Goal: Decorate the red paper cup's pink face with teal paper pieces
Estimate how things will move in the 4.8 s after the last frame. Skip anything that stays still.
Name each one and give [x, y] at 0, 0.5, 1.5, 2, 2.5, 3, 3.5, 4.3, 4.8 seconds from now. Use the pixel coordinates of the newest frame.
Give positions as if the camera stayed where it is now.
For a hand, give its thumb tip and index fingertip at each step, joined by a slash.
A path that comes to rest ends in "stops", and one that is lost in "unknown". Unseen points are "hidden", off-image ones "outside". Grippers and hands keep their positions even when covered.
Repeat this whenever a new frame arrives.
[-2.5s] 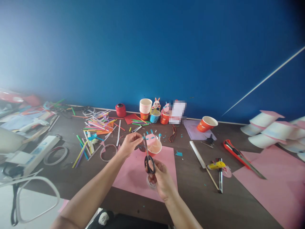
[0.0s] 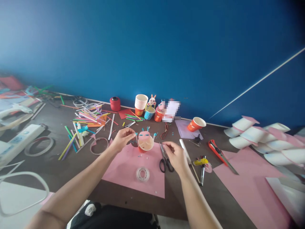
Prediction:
right hand: [164, 146]/[162, 145] [155, 137]/[153, 135] [155, 138]/[153, 136] [155, 139]/[152, 136] [155, 139]/[154, 140] [155, 142]/[154, 138] [156, 142]/[156, 138] [145, 173]/[147, 170] [148, 169]/[148, 169]

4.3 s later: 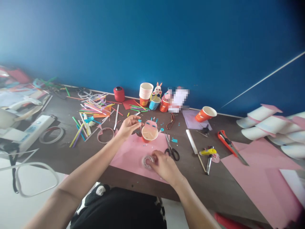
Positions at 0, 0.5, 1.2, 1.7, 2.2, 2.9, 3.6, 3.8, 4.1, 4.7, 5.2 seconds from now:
left hand: [142, 123]/[140, 119] [139, 126]/[138, 119] [137, 126]/[138, 123] [139, 123]/[140, 123] [140, 123]/[142, 123] [141, 125]/[142, 125] [142, 125]/[142, 124] [142, 124]/[142, 125] [141, 125]/[142, 123] [144, 121]/[144, 123] [147, 122]/[145, 123]
right hand: [150, 160]/[152, 158] [153, 157]/[153, 157] [148, 159]/[148, 156] [166, 132]/[166, 131] [161, 133]/[162, 130] [160, 131]/[159, 130] [158, 130]/[157, 127] [156, 128]/[157, 122] [151, 126]/[151, 124] [148, 124]/[148, 124] [149, 123]/[150, 123]

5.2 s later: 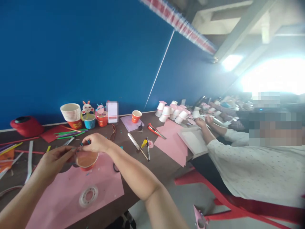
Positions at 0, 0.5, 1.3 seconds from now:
red paper cup with pink face: [87, 159] [87, 160] [86, 137]
left hand: [76, 150]/[77, 150] [77, 150]/[76, 150] [75, 132]/[76, 134]
right hand: [80, 149]/[83, 148] [78, 151]/[83, 149] [112, 152]/[112, 148]

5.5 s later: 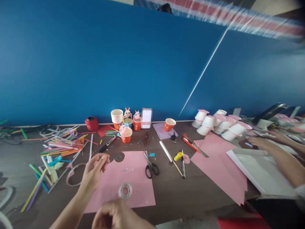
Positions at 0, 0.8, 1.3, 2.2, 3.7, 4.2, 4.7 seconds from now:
red paper cup with pink face: [126, 134] [126, 134] [125, 134] [117, 174] [112, 183] stops
left hand: [105, 157]/[107, 157] [119, 154]/[117, 146] [122, 136]/[121, 135] [105, 159]/[107, 159] [108, 164]/[110, 161] [112, 168]/[111, 170] [113, 173]/[113, 171]

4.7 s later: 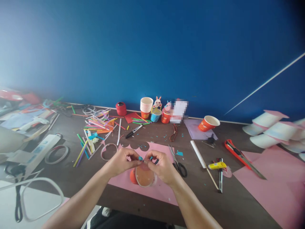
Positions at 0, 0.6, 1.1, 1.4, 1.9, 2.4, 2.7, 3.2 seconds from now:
red paper cup with pink face: [142, 175] [143, 177] [143, 177] [143, 177] [144, 166] [145, 164] [147, 163] [150, 170]
left hand: [142, 163]/[141, 161] [142, 163]/[141, 165] [143, 163]/[141, 165] [143, 163]/[142, 164] [147, 175]/[149, 152] [144, 166]/[145, 146] [141, 150]/[142, 148] [147, 154]/[146, 157]
right hand: [146, 160]/[145, 162] [146, 161]/[145, 163] [146, 161]/[144, 162] [146, 161]/[146, 164] [151, 147]/[148, 145] [153, 146]/[151, 148] [152, 148]/[150, 149] [151, 152]/[150, 153]

